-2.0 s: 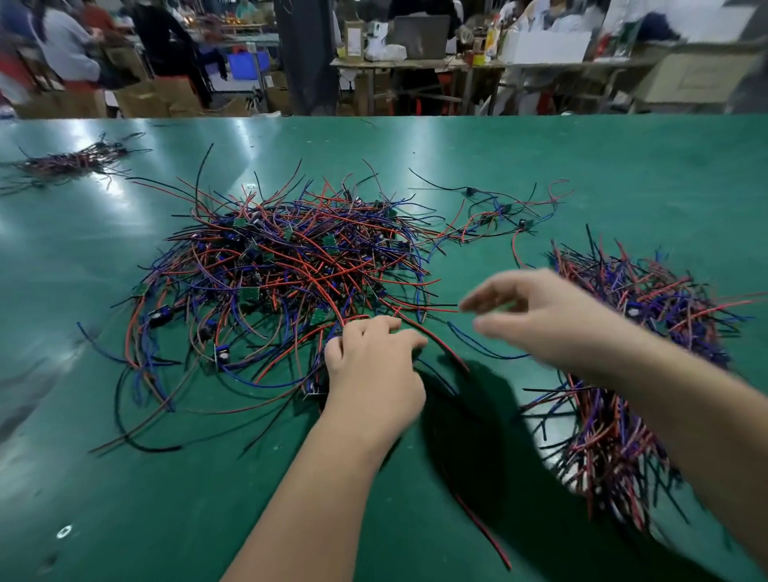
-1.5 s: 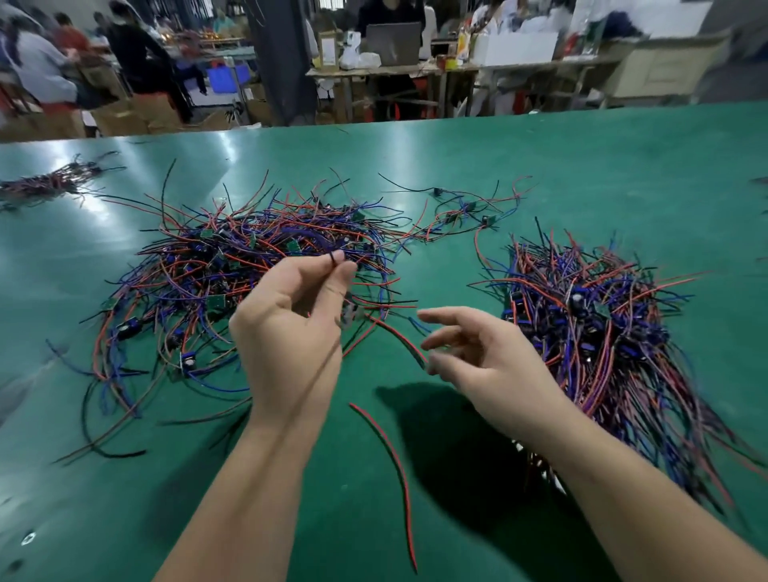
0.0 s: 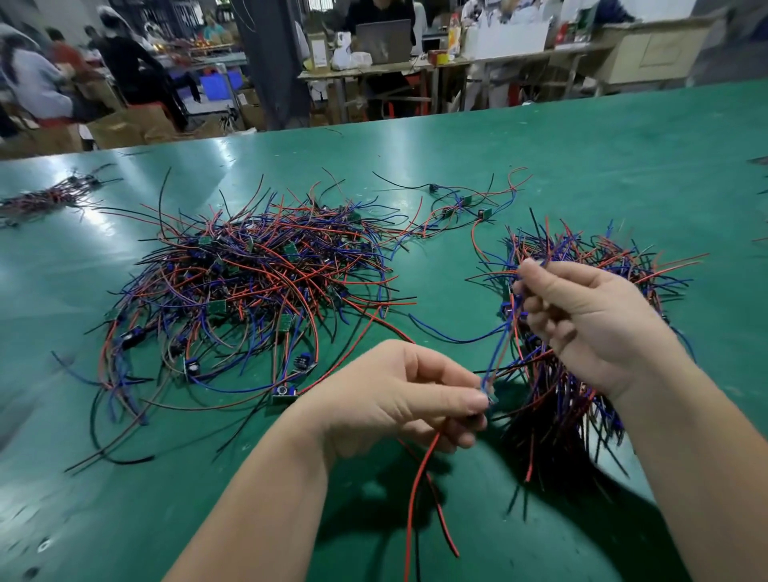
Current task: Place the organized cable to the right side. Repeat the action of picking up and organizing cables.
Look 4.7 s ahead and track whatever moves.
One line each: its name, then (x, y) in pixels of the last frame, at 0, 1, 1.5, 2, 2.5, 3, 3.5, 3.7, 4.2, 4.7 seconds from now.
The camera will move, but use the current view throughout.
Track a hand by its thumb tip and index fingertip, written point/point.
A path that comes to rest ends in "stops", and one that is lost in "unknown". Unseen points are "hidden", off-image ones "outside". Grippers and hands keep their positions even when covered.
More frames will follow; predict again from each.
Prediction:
small circuit module with colored wires: (486, 394) (464, 328) (484, 406) (456, 320) hidden hidden hidden hidden hidden hidden
small circuit module with colored wires: (304, 362) (304, 362) (304, 362) (304, 362) (341, 334) (389, 298) (473, 334) (468, 346) (416, 298) (498, 331)
left hand: (493, 409)/(495, 402) (449, 344)/(463, 314) (493, 423)/(474, 389) (429, 314)/(440, 325) (329, 374)/(322, 344) (394, 304)/(372, 234) (472, 330)/(477, 328) (471, 357)/(475, 348) (414, 303)/(408, 275) (481, 367)/(485, 342)
right hand: (518, 268)/(525, 279) (474, 313)/(456, 311) (535, 255)/(535, 260) (444, 338)/(444, 311) (565, 273)/(560, 240) (490, 295)/(484, 281) (490, 312)/(477, 294) (506, 284)/(500, 279) (505, 304)/(498, 272) (492, 296)/(469, 292)

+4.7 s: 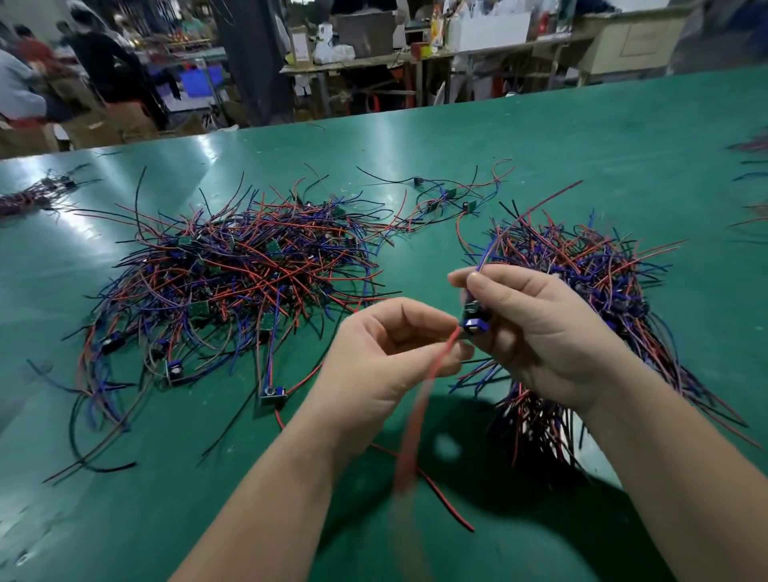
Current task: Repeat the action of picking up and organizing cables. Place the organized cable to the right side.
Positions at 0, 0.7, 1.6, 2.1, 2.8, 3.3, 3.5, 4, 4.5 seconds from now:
small circuit module with colored wires: (475, 319) (452, 349) hidden hidden hidden hidden hidden hidden hidden
small circuit module with colored wires: hidden hidden (283, 308) (458, 281) (568, 212) (387, 290) (425, 315) (483, 403) (443, 324)
small circuit module with colored wires: (274, 395) (274, 395) (274, 395) (395, 380) (309, 377) stops
left hand: (463, 357)/(466, 331) (461, 342)/(454, 349) (300, 331)/(313, 326) (432, 326)/(419, 279) (349, 320)/(355, 293) (383, 274)/(419, 296) (418, 299)/(453, 331) (498, 388)/(511, 423) (445, 328)/(470, 319)
right hand: (472, 286)/(449, 282) (610, 231)/(620, 219) (525, 276)/(522, 247) (441, 316)/(420, 313) (565, 213)/(539, 236) (446, 295)/(417, 344) (446, 302)/(412, 314) (520, 252)/(504, 260) (505, 268)/(493, 252)

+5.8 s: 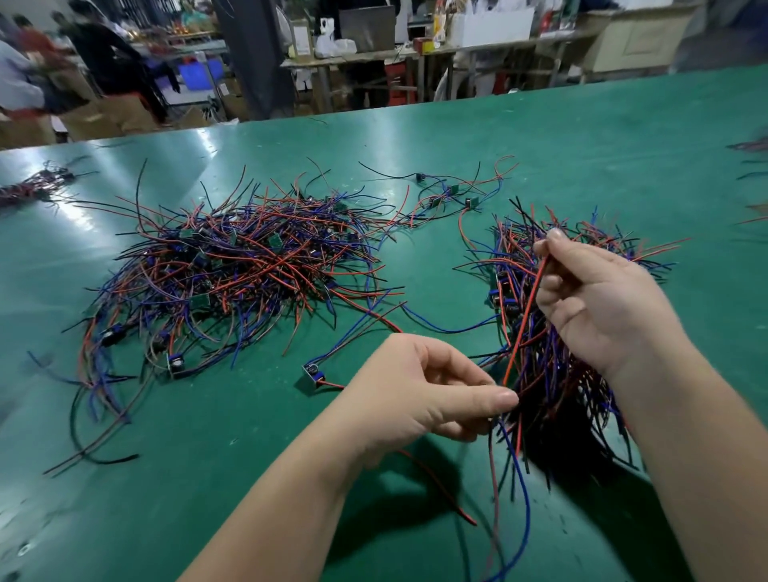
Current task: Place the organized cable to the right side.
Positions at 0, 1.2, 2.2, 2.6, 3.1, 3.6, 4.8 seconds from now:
small circuit module with colored wires: (314, 374) (372, 383) (398, 317) (441, 328) (493, 439) (409, 280) (453, 351)
left hand: (517, 399)/(496, 398) (373, 347)/(348, 336) (402, 302)/(399, 282) (450, 335)/(450, 324) (493, 464)/(520, 425) (400, 284)/(392, 281) (460, 347)/(458, 342)
right hand: (545, 234)/(536, 248) (591, 262)/(598, 233) (446, 321)/(432, 305) (443, 323)/(425, 310) (548, 229)/(546, 235) (446, 336)/(436, 292) (560, 227)/(555, 224)

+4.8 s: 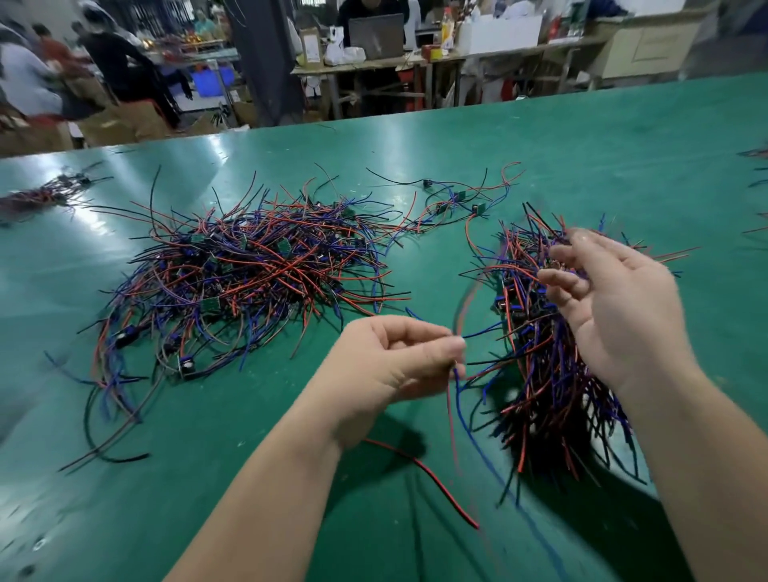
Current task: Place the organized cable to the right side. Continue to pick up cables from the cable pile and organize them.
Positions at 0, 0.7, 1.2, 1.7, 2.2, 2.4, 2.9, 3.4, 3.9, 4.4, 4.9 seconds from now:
small circuit module with colored wires: hidden hidden (312, 289) (303, 315) (303, 280) (355, 272) (461, 321) (506, 411) (508, 416) (422, 291) (480, 331)
left hand: (465, 354)/(463, 348) (345, 324)/(347, 304) (323, 273)/(328, 247) (313, 309)/(288, 294) (319, 279)/(299, 289) (362, 267)/(351, 267) (471, 324)/(489, 338) (513, 403)/(523, 431) (518, 427)/(538, 393) (446, 321)/(415, 299) (461, 330)/(458, 310)
right hand: (566, 235)/(561, 232) (549, 278)/(571, 235) (508, 282)/(491, 271) (500, 289)/(484, 283) (494, 289)/(478, 286) (482, 297)/(468, 291) (473, 302)/(444, 311) (521, 260)/(524, 270) (562, 228)/(567, 245) (479, 307)/(472, 292) (477, 298)/(461, 308)

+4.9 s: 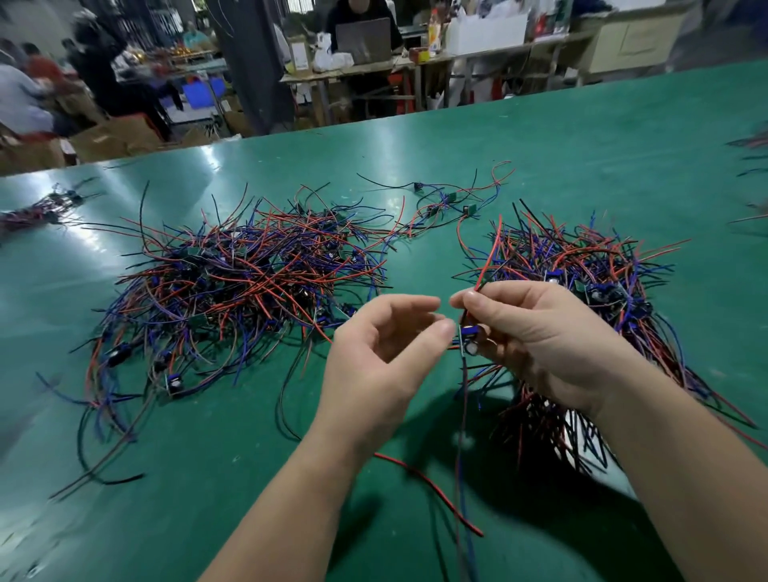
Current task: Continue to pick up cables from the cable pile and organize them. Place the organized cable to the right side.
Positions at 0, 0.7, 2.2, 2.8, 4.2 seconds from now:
small circuit module with colored wires: (469, 336) (490, 444) (546, 284) hidden hidden
small circuit module with colored wires: (348, 310) (348, 310) (348, 310) (337, 250) (476, 398)
left hand: (451, 336)/(447, 315) (490, 452)/(498, 437) (361, 335)/(370, 308) (343, 280)/(351, 267) (480, 390)/(488, 380)
right hand: (465, 303)/(450, 313) (516, 255)/(511, 263) (552, 293)/(551, 287) (505, 279)/(487, 273) (497, 284)/(484, 289)

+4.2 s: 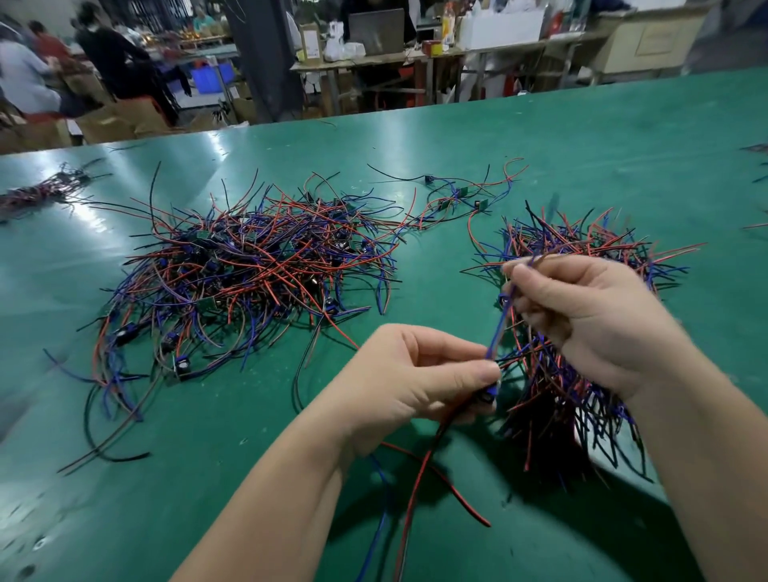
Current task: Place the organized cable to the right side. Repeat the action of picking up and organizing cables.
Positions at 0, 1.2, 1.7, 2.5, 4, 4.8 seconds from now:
small circuit module with colored wires: (490, 389) (487, 337) (500, 423) (609, 224) hidden hidden
loose red wire: (432, 468) (432, 468) (432, 468) (432, 468) (428, 99) hidden
loose blue wire: (384, 510) (384, 510) (384, 510) (384, 510) (445, 94) hidden
left hand: (496, 381)/(503, 371) (480, 335)/(485, 324) (503, 424)/(494, 420) (345, 294)/(335, 267) (268, 302)/(282, 267) (305, 302)/(324, 286)
right hand: (515, 276)/(502, 280) (483, 314)/(473, 322) (598, 226)/(611, 225) (597, 230)/(603, 204) (459, 135)/(479, 148) (312, 237)/(323, 252)

